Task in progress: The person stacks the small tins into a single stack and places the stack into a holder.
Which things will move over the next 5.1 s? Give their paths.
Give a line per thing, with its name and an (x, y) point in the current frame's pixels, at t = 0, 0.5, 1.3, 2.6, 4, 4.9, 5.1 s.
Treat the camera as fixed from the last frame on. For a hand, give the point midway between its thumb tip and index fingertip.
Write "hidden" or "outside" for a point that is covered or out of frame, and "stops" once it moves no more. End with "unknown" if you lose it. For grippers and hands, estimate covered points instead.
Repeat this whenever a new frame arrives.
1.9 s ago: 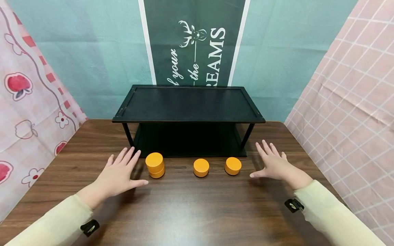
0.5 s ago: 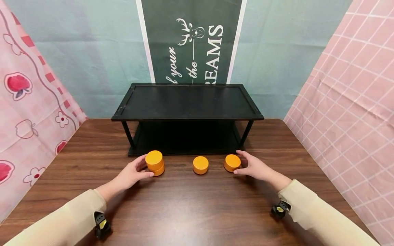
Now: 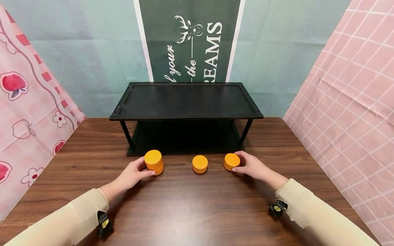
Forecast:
small round orange tin: (231, 162) (231, 162) (234, 155) (228, 145) (206, 145) (197, 145) (194, 145)
right hand: (238, 163) (238, 163) (240, 157) (234, 146) (211, 145) (202, 146) (199, 146)

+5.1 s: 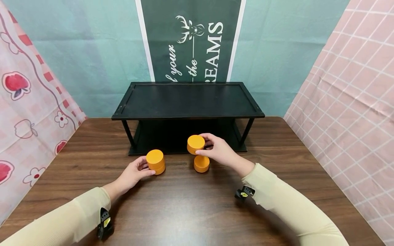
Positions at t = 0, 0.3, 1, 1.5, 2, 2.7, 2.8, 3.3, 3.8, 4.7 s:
small round orange tin: (196, 144) (190, 146) (177, 147) (167, 149) (157, 151) (154, 152) stops
right hand: (200, 146) (195, 146) (181, 148) (171, 150) (161, 152) (158, 152) (160, 152) (177, 152) (198, 149) (203, 162)

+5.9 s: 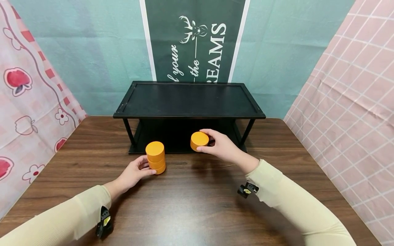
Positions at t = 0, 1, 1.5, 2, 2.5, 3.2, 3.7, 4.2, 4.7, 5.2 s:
stacked pair of orange tins: (157, 165) (157, 165) (157, 165) (157, 165) (157, 165) (162, 164) (173, 162) (182, 161) (190, 160) (198, 156)
small round orange tin: (155, 151) (155, 151) (155, 151) (155, 151) (155, 151) (161, 155) (173, 154) (183, 152) (192, 151) (202, 145)
small round orange tin: (199, 141) (170, 139) (160, 140) (154, 142) (154, 143) (160, 143) (172, 142) (182, 140) (192, 138) (202, 133)
left hand: (156, 166) (157, 166) (157, 165) (157, 165) (157, 166) (162, 165) (172, 163) (182, 162) (190, 161) (199, 156)
right hand: (202, 140) (173, 138) (161, 139) (155, 141) (166, 157) (168, 165) (178, 163) (187, 163) (195, 162) (204, 157)

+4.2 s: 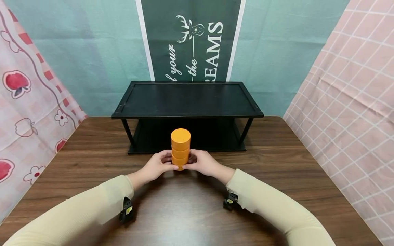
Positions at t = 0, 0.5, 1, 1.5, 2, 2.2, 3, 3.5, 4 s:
stacked pair of orange tins: (180, 161) (189, 160) (197, 155) (197, 142) (196, 122) (195, 116) (195, 105) (194, 103) (193, 100)
small round orange tin: (180, 152) (190, 150) (199, 145) (200, 129) (199, 105) (198, 99) (197, 88) (196, 85) (195, 81)
small round orange tin: (180, 139) (190, 138) (200, 132) (201, 113) (201, 86) (200, 79) (198, 70) (196, 68) (195, 65)
left hand: (180, 161) (189, 160) (197, 156) (197, 142) (196, 122) (195, 116) (195, 104) (195, 102) (194, 100)
right hand: (186, 163) (194, 162) (203, 156) (203, 144) (201, 124) (200, 118) (201, 105) (201, 104) (200, 100)

